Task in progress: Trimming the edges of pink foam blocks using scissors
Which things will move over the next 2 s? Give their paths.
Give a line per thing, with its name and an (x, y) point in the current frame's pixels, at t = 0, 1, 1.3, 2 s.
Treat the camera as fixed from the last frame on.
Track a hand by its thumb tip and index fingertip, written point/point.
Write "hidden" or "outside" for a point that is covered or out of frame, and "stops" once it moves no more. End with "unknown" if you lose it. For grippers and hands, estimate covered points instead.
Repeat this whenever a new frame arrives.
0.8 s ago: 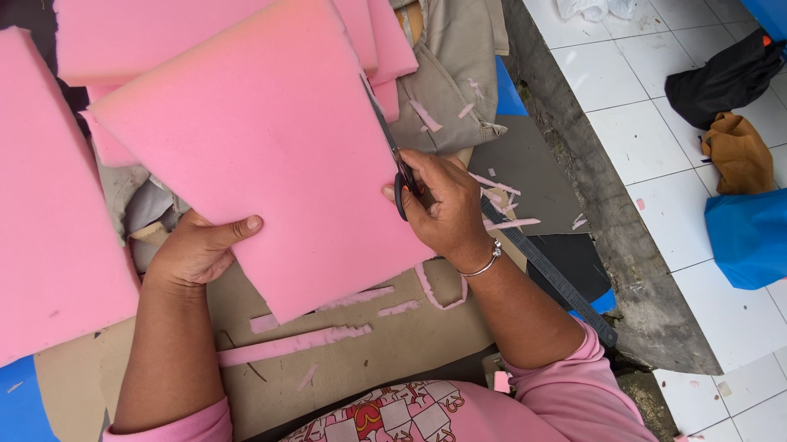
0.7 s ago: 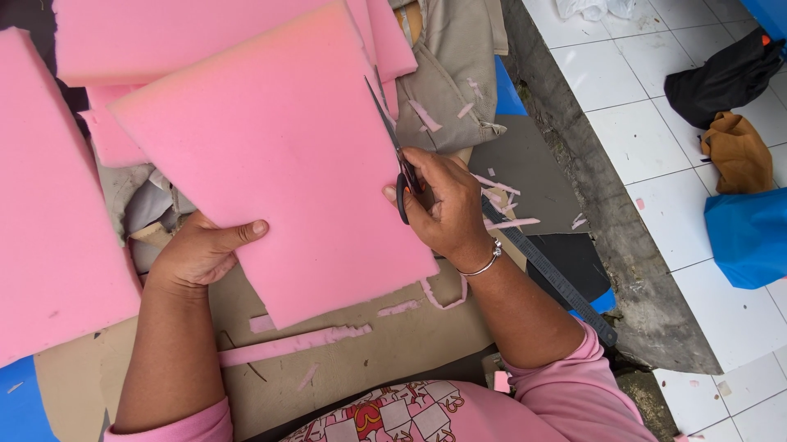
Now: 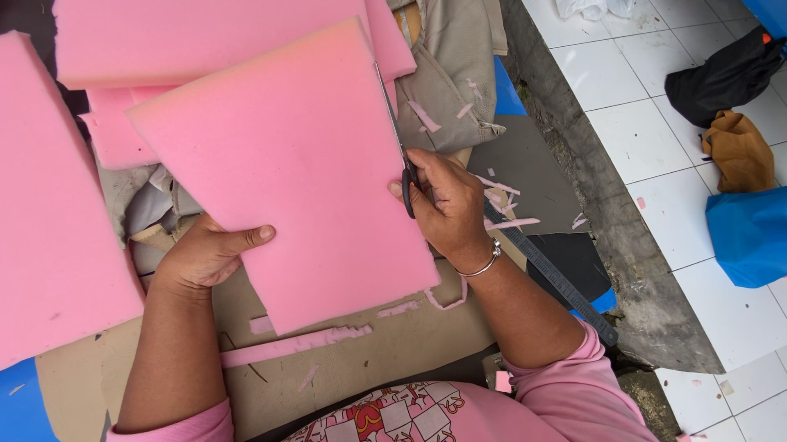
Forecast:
pink foam block: (299, 176) (181, 115) (179, 117) (196, 131)
black-handled scissors: (405, 157) (380, 168) (382, 172) (380, 175)
left hand: (273, 228)/(273, 193) (198, 198)/(176, 153) (196, 202)/(182, 156) (212, 210)/(204, 168)
right hand: (393, 181)/(401, 155) (393, 194)/(384, 162) (391, 197)/(383, 165) (379, 207)/(381, 167)

